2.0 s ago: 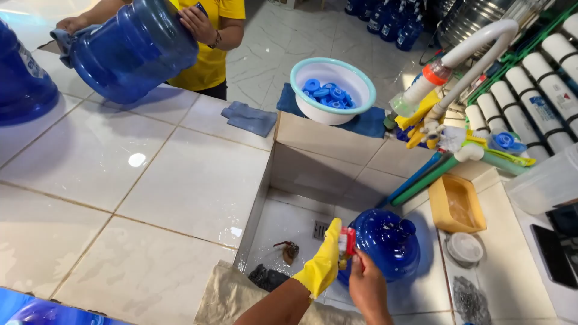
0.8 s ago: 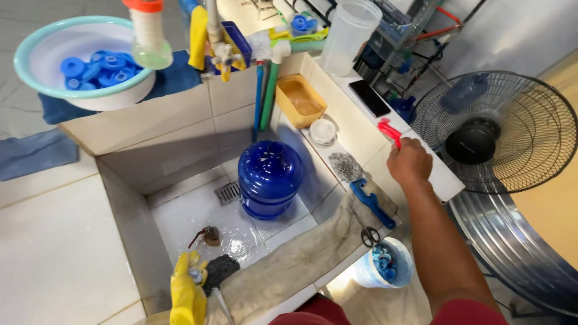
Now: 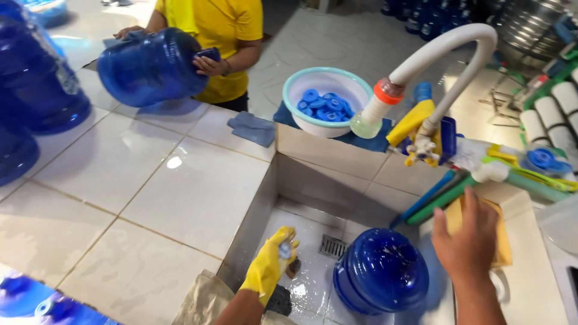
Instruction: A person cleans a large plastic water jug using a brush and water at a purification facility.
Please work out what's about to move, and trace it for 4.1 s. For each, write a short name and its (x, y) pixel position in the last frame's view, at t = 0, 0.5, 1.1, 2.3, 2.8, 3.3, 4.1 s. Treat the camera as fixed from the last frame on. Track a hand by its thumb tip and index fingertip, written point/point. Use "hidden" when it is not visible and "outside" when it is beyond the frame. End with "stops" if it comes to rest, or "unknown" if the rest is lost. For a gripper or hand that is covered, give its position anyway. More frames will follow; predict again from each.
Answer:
small blue jug cap: (285, 248) (314, 208) (312, 196) (313, 189) (319, 193) (324, 197) (314, 193)
left hand: (286, 232)/(292, 229) (310, 191)/(313, 186) (304, 175)/(315, 180) (298, 185)/(306, 180) (308, 178)/(325, 186) (322, 186)/(321, 188) (310, 179)/(313, 186)
right hand: (440, 214)/(472, 191) (414, 138)/(436, 137) (328, 205)/(336, 185) (300, 187)/(301, 197) (307, 207)/(313, 199) (313, 194)/(314, 197) (323, 201)/(325, 195)

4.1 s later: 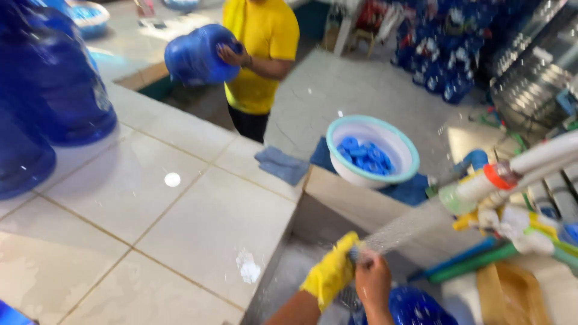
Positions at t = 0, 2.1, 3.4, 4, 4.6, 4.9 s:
small blue jug cap: (356, 254) (395, 309) (361, 244) (360, 256) (358, 269) (352, 263)
left hand: (355, 239)/(358, 248) (330, 281)/(360, 306) (353, 228)/(362, 234) (362, 241)/(354, 235) (355, 245)/(362, 257) (357, 247)/(359, 244)
right hand: (363, 263)/(363, 255) (410, 311)/(388, 305) (456, 226)/(478, 230) (362, 229)/(364, 232) (352, 274)/(360, 272) (343, 267)/(352, 270)

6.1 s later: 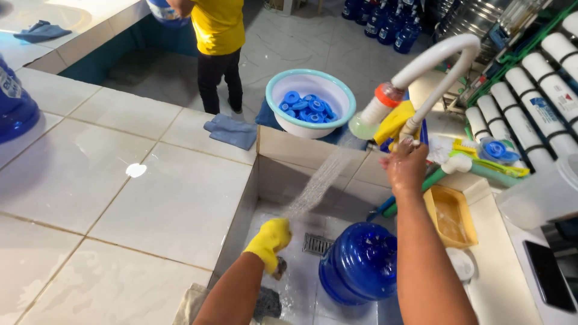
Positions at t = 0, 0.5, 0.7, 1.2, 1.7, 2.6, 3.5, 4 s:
small blue jug cap: hidden (297, 237) (304, 236) (319, 228) hidden hidden hidden hidden
large blue water jug: (359, 264) (359, 264) (359, 264) (359, 264) (359, 264) (359, 264) (361, 255) (343, 289)
long blue-handled bottle brush: (387, 205) (387, 205) (387, 205) (387, 205) (387, 205) (474, 168) (411, 287) outside
left hand: (303, 218)/(301, 213) (292, 213)/(312, 228) (281, 215)/(306, 240) (254, 286)/(241, 281) (250, 286)/(242, 277) (271, 276)/(249, 270) (371, 276)/(364, 251) (363, 291)/(369, 302)
right hand: (407, 138)/(419, 137) (293, 253)/(303, 219) (302, 245)/(306, 225) (313, 234)/(320, 212) (323, 146)/(336, 131) (478, 166)/(479, 173) unknown

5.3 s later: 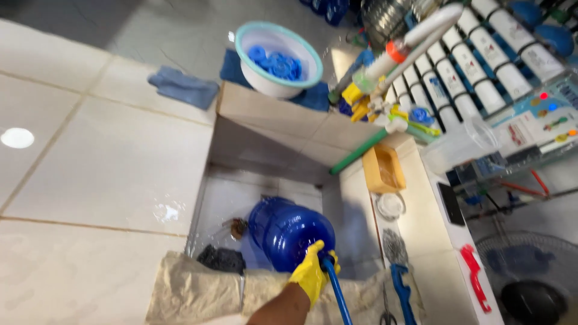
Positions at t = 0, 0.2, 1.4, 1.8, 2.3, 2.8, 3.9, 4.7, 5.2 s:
large blue water jug: (290, 234) (294, 234) (292, 215) (290, 211) (290, 207) (281, 201) (287, 204) (294, 203) (297, 203)
long blue-handled bottle brush: hidden (344, 293) (336, 273) (329, 262) (324, 253) (324, 251) (324, 252) (330, 255) (341, 259)
left hand: (323, 241)/(330, 251) (327, 246)/(331, 257) (334, 230)/(329, 242) (325, 238)/(322, 240) (323, 231)/(321, 237) (319, 215)/(311, 225) (323, 224)/(322, 227) (330, 218)/(332, 221) (332, 213)/(336, 219)

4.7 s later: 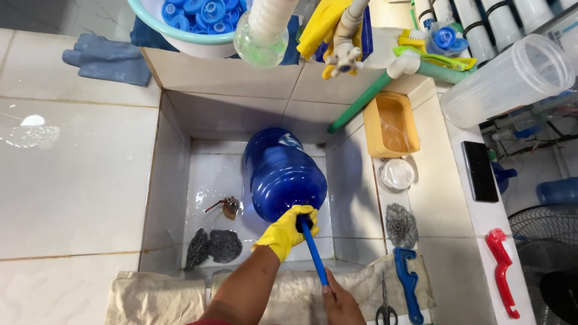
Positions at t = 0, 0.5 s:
long blue-handled bottle brush: (313, 252) (324, 258)
right hand: (325, 281)/(327, 268) (342, 288)/(335, 275)

